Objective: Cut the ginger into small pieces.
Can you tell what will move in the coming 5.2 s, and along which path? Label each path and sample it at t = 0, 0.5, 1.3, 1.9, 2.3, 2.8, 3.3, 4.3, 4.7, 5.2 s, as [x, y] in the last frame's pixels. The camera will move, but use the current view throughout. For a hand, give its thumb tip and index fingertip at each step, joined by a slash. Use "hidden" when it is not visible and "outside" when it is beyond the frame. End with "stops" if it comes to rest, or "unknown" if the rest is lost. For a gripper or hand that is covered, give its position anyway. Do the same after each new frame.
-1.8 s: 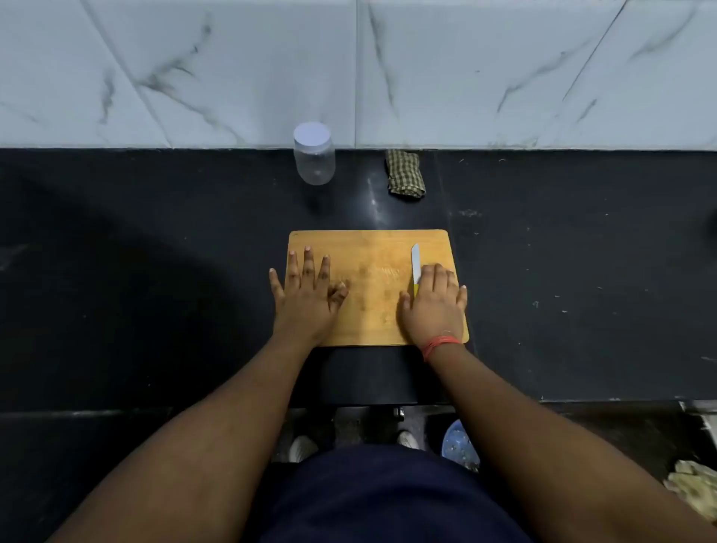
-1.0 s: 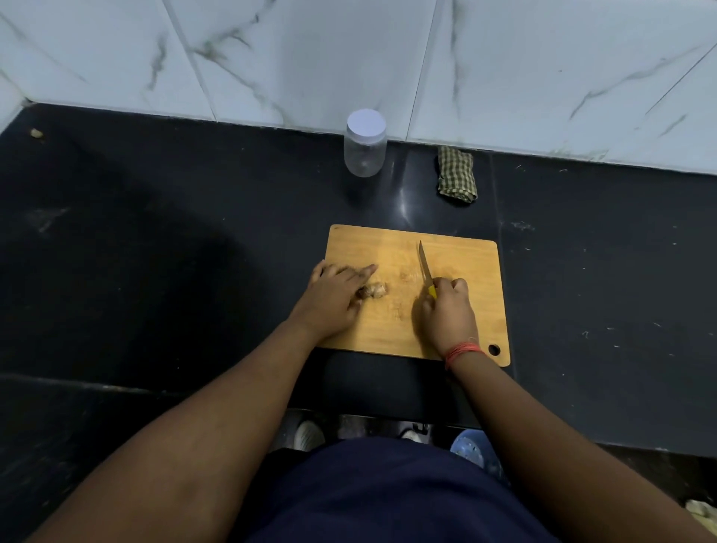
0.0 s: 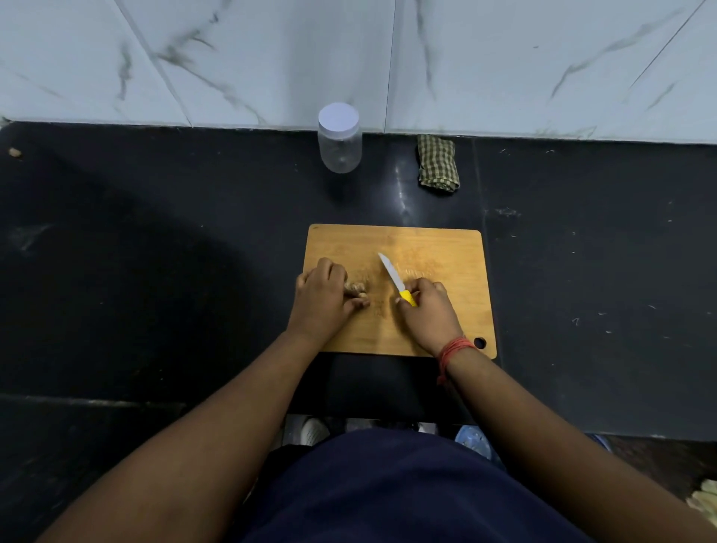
knife with yellow handle: [397, 280] [378, 291] [369, 286] [368, 291] [368, 289] [369, 294] [376, 291] [370, 291] [369, 295] [370, 285]
right hand: [399, 295]/[404, 290] [391, 307]/[385, 300] [383, 303]/[377, 295] [384, 313]/[375, 293] [385, 313]/[379, 299] [389, 324]/[379, 302] [405, 313]/[394, 302] [388, 312]/[377, 310] [390, 323]/[380, 313] [400, 298]/[386, 292]

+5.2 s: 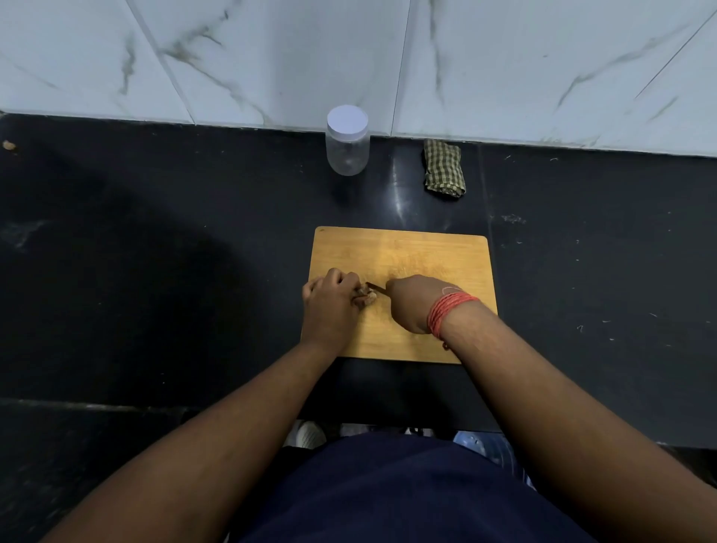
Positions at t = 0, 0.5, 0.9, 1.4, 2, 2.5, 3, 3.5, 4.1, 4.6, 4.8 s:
knife with yellow handle: [380, 290] [394, 300] [401, 296] [433, 297] [461, 305] [439, 293] [421, 292] [425, 294] [402, 301] [398, 299] [395, 294]
piece of ginger root: [363, 293] [362, 291] [363, 292] [378, 293] [385, 294] [384, 294] [385, 296] [388, 304] stops
left hand: [365, 296]/[357, 290] [368, 296]/[358, 291] [364, 297]/[356, 289] [381, 296]/[371, 286] [390, 298]/[376, 282] [381, 306]/[374, 287] [383, 312]/[378, 285] [383, 308]/[383, 293] [386, 310]/[379, 297] [383, 308]/[381, 298] [381, 302]/[380, 297]
right hand: [410, 303]/[396, 297] [421, 314]/[406, 306] [421, 323]/[413, 310] [441, 319]/[441, 317] [469, 332]/[467, 323] [448, 317]/[446, 314] [429, 313]/[429, 315] [433, 323]/[432, 307] [423, 337]/[414, 318] [422, 335]/[415, 321] [418, 327]/[414, 316]

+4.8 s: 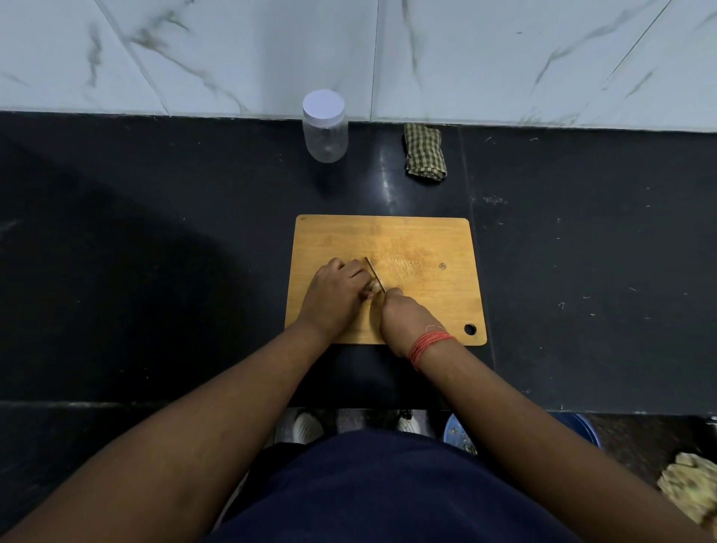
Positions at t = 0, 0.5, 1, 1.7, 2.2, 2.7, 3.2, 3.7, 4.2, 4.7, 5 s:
knife with yellow handle: [378, 279] [380, 283] [389, 302] [390, 295] [385, 292] [378, 281] [381, 290] [394, 314] [389, 293] [384, 292] [378, 283]
right hand: [401, 310]/[398, 300] [405, 316]/[401, 297] [417, 340]/[403, 323] [412, 331]/[402, 327] [410, 333]/[398, 319] [384, 314]/[382, 303] [404, 335]/[396, 313] [419, 355]/[410, 342] [412, 332]/[402, 323] [411, 329]/[399, 316] [398, 321]/[400, 287]

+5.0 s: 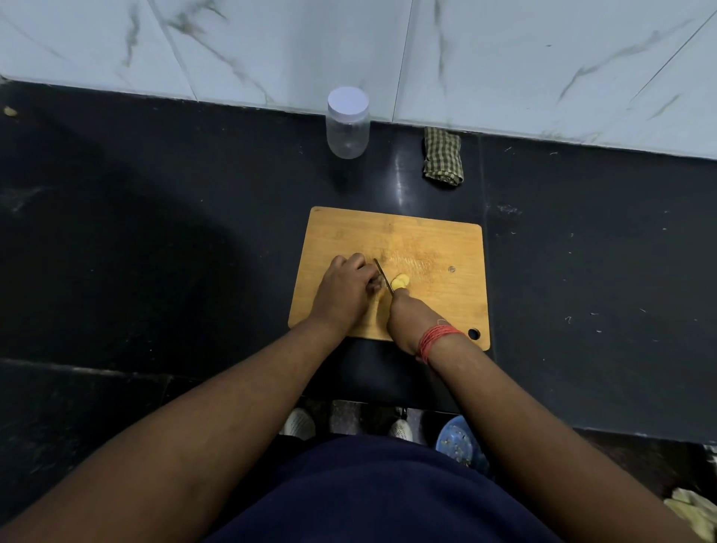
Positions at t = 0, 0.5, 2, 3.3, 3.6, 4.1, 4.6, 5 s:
knife with yellow handle: [385, 279] [392, 297] [389, 286] [396, 311] [407, 312] [409, 293] [389, 290] [386, 289]
right hand: [403, 318]/[408, 285] [415, 343]/[407, 317] [411, 325]/[402, 312] [421, 351]/[408, 336] [431, 347]/[418, 331] [427, 328]/[420, 319] [409, 325]/[400, 322] [407, 326]/[398, 320]

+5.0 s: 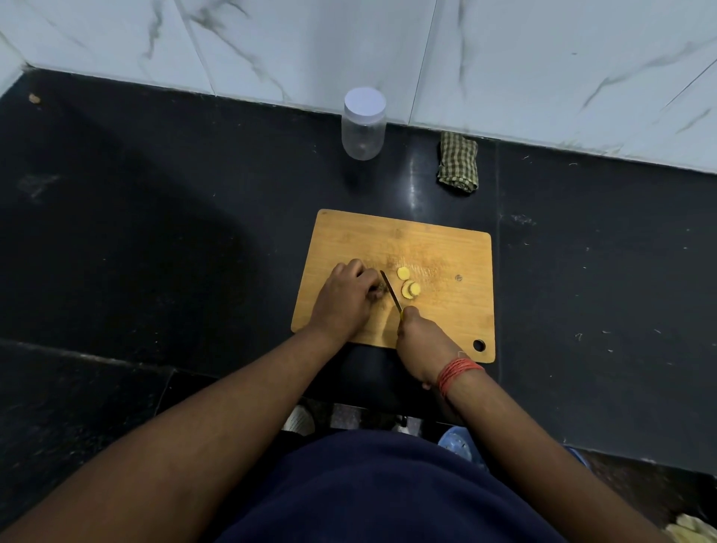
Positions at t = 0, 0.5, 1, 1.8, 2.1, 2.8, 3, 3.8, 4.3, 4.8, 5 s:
knife with yellow handle: [393, 294] [386, 286] [404, 321] [390, 294] [390, 293] [386, 292] [397, 313] [390, 298] [385, 286] [388, 297] [388, 298]
right hand: [412, 333]/[404, 327] [409, 338]/[396, 309] [425, 359]/[416, 344] [409, 332]/[400, 327] [407, 330]/[399, 321] [407, 335]/[398, 313] [417, 357]/[408, 340] [407, 334]/[400, 329] [408, 337]/[393, 306] [412, 344]/[401, 322] [407, 347]/[399, 327]

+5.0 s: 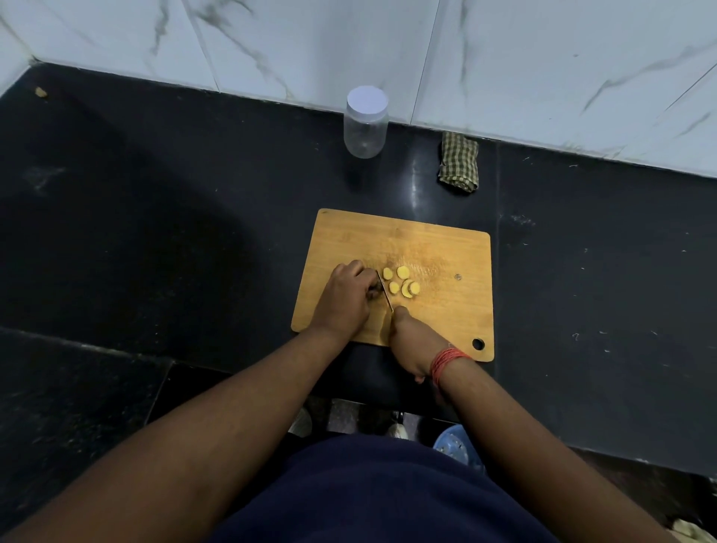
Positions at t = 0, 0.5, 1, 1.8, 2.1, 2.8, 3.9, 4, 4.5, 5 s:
knife with yellow handle: [387, 294] [395, 314] [404, 301] [386, 289] [381, 281] [384, 291] [407, 317] [404, 307] [392, 292] [389, 288]
right hand: [405, 343]/[397, 324] [412, 355]/[406, 339] [409, 333]/[407, 326] [403, 329]/[393, 306] [401, 328]/[395, 306] [406, 347]/[399, 311] [430, 359]/[417, 338] [425, 346]/[416, 334] [414, 337]/[402, 312] [408, 326]/[398, 306]

